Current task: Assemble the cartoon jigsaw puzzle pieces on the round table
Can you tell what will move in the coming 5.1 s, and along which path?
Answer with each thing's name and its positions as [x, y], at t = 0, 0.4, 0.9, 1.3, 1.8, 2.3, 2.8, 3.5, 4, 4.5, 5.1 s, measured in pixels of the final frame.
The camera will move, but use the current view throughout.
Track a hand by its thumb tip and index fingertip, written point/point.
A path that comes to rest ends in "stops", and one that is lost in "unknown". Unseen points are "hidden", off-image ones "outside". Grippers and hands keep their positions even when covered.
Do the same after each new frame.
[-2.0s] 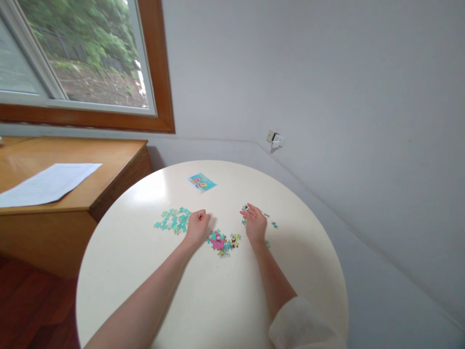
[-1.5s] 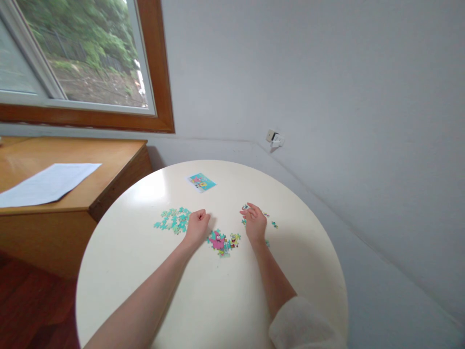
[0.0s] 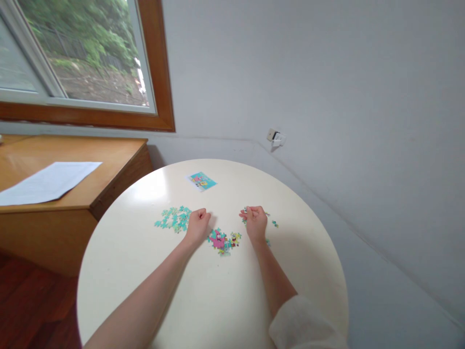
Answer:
teal jigsaw piece with black and white detail: [246, 209] [245, 208] [239, 214] [240, 227] [239, 233] [234, 242] [233, 247] stops
right hand: [246, 204]/[248, 210] [246, 206]/[245, 207] [237, 211]/[240, 215] [240, 229]/[242, 228] [239, 231]/[243, 232] [234, 241]/[236, 242] [231, 247]/[235, 249] stops

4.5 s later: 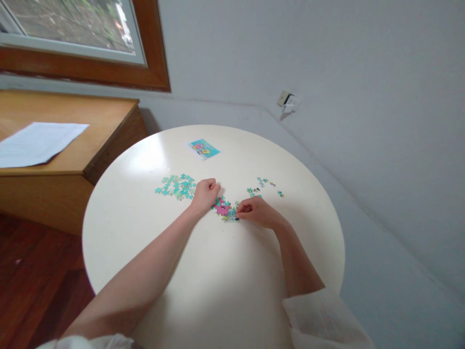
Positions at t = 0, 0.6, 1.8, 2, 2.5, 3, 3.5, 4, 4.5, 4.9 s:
left hand: [215, 188]/[209, 192] [215, 188]/[208, 191] [215, 191]/[209, 192] [219, 196]/[216, 197] [219, 198]/[218, 200] [220, 197]/[218, 200] [220, 198]/[218, 199] [220, 197]/[218, 199] [219, 196]/[216, 198] [218, 194]/[214, 195]
right hand: [237, 216]/[238, 218] [237, 216]/[239, 218] [235, 216]/[242, 215] [236, 216]/[242, 216] [237, 216]/[241, 216] [233, 212]/[242, 215] [235, 216]/[243, 216] [234, 219]/[244, 217] [255, 185]/[262, 196] [252, 191]/[252, 186]

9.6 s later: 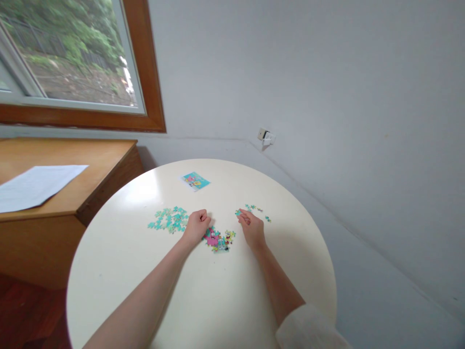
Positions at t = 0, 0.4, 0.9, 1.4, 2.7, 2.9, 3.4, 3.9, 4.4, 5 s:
right hand: [239, 215]/[237, 210] [238, 214]/[237, 212] [242, 213]/[241, 209] [245, 213]/[243, 208] [243, 212]/[243, 210] [242, 212]/[243, 211] [243, 213]/[244, 212] [244, 213]/[243, 210] [237, 216]/[236, 217] [232, 221]/[233, 222]

